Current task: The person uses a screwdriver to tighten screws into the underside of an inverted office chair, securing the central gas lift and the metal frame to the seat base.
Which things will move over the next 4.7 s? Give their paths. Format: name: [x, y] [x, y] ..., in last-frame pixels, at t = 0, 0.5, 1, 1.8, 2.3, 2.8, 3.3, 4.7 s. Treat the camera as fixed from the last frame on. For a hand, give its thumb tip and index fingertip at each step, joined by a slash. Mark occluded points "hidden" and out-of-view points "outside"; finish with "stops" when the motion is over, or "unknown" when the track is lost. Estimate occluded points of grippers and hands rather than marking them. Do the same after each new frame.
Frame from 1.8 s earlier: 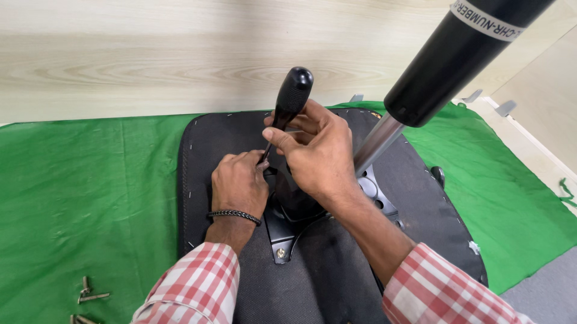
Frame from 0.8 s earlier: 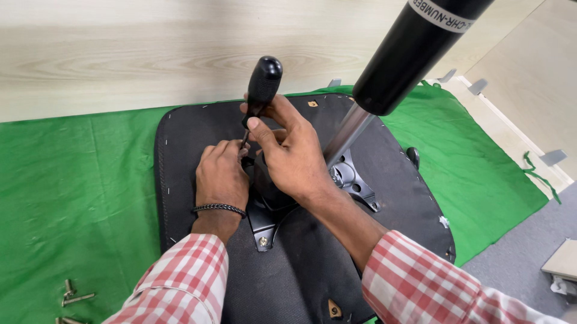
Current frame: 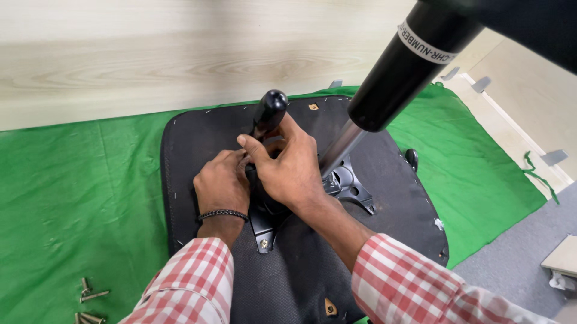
black-handled screwdriver: [263, 124] [257, 114] [258, 129] [265, 126] [256, 119] [272, 131] [258, 133] [255, 133]
right hand: [242, 140]/[256, 131] [245, 137]/[244, 117] [238, 144]/[252, 140] [240, 140]/[258, 138] [244, 139]/[245, 123] [247, 143]/[252, 120] [234, 146]/[248, 143] [248, 149]/[244, 136]

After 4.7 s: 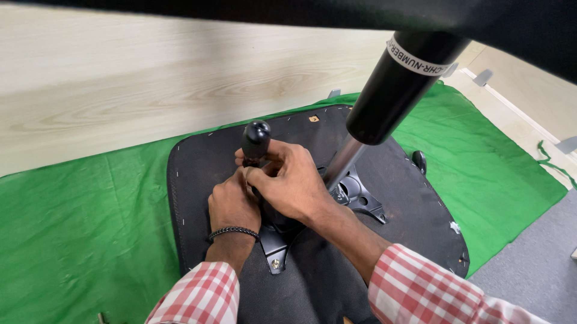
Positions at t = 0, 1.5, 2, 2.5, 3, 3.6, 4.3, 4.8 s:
left hand: [250, 183]/[250, 176] [249, 188]/[249, 179] [249, 180]/[245, 189] [247, 182]/[246, 181] [250, 184]/[249, 178] [248, 178]/[246, 182] stops
right hand: [247, 173]/[243, 159] [242, 170]/[239, 147] [239, 170]/[256, 155] [237, 171]/[241, 158] [241, 170]/[240, 147] [241, 170]/[255, 143] [239, 170]/[245, 142] [237, 172]/[251, 162]

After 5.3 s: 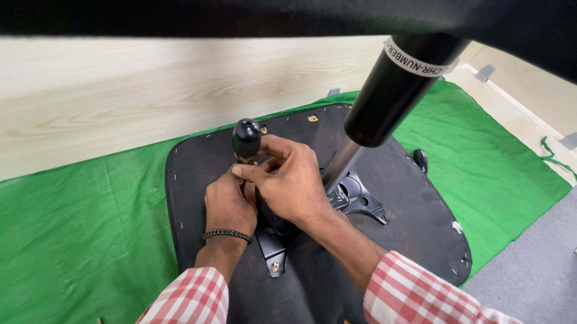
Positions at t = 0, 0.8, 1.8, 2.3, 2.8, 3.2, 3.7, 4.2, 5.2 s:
left hand: [253, 173]/[249, 172] [248, 174]/[251, 171] [251, 176]/[249, 175] [248, 179]/[249, 161] [248, 180]/[249, 184] [250, 178]/[252, 168] [248, 184]/[253, 166] [248, 179]/[245, 177] [252, 183]/[243, 182]
right hand: [234, 171]/[239, 153] [238, 171]/[251, 154] [236, 170]/[245, 160] [244, 168]/[248, 135] [240, 175]/[250, 152] [237, 171]/[254, 165] [239, 169]/[234, 149] [241, 171]/[247, 155] [235, 165]/[256, 165]

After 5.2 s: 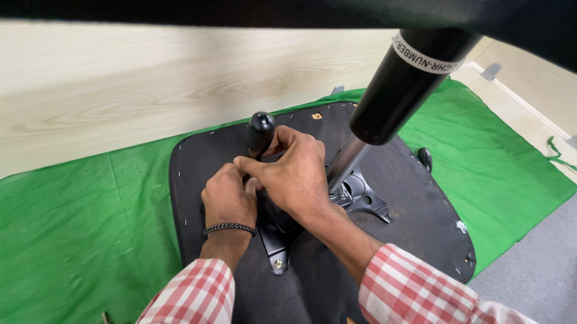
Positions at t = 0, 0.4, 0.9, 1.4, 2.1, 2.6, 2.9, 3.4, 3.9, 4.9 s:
left hand: [256, 180]/[247, 179] [254, 175]/[251, 171] [253, 179]/[252, 165] [251, 178]/[251, 173] [253, 178]/[252, 173] [261, 169]/[248, 171] [250, 174]/[246, 183] [247, 176]/[251, 174] [247, 175]/[251, 174] [252, 177]/[258, 171]
right hand: [240, 161]/[261, 162] [251, 159]/[260, 131] [252, 159]/[258, 141] [247, 156]/[259, 142] [250, 158]/[254, 143] [247, 161]/[255, 145] [247, 161]/[257, 147] [253, 162]/[248, 130] [246, 157]/[257, 142] [256, 164]/[246, 105]

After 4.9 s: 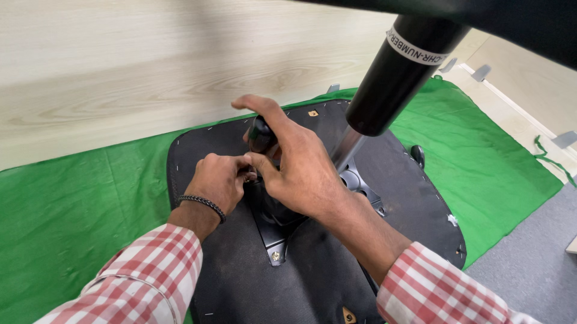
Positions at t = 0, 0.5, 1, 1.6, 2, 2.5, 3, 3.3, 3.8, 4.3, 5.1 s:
black-handled screwdriver: [259, 142] [262, 143] [259, 148] [257, 148] [259, 143] [266, 147] [267, 146] [265, 144] [266, 146] [268, 155] [269, 149]
left hand: [247, 174]/[253, 168] [255, 175]/[250, 175] [256, 178]/[252, 170] [259, 178]/[253, 174] [254, 174]/[253, 170] [255, 166]/[257, 167] [263, 165]/[259, 164] [256, 171]/[256, 166] stops
right hand: [250, 159]/[239, 101] [251, 153]/[256, 116] [247, 162]/[254, 121] [242, 158]/[252, 120] [245, 157]/[248, 112] [258, 163]/[268, 134] [259, 156]/[273, 132] [257, 151]/[275, 131] [260, 160]/[285, 136] [269, 166]/[292, 152] [263, 159]/[289, 151]

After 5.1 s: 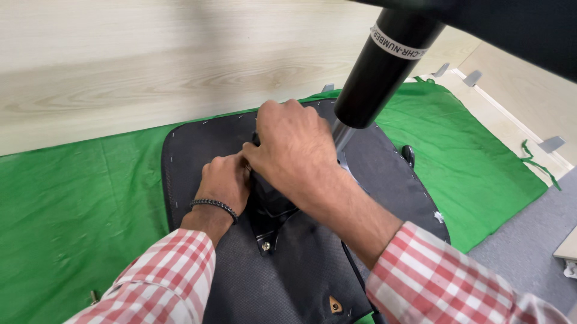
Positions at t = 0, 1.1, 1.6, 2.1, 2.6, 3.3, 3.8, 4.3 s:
black-handled screwdriver: [256, 140] hidden hidden [244, 163] [242, 241] [265, 285] [279, 295] [287, 306]
left hand: [246, 166]/[250, 162] [242, 172]/[248, 163] [238, 175]/[245, 166] [228, 189]/[226, 179] [203, 256]/[203, 248] outside/[100, 305] outside/[93, 302] outside/[90, 300]
right hand: [249, 149]/[274, 142] [253, 155]/[268, 144] [242, 161]/[266, 153] [225, 181]/[250, 162] [221, 245]/[233, 245] [278, 270]/[283, 284] [294, 279]/[290, 288] [302, 285]/[306, 303]

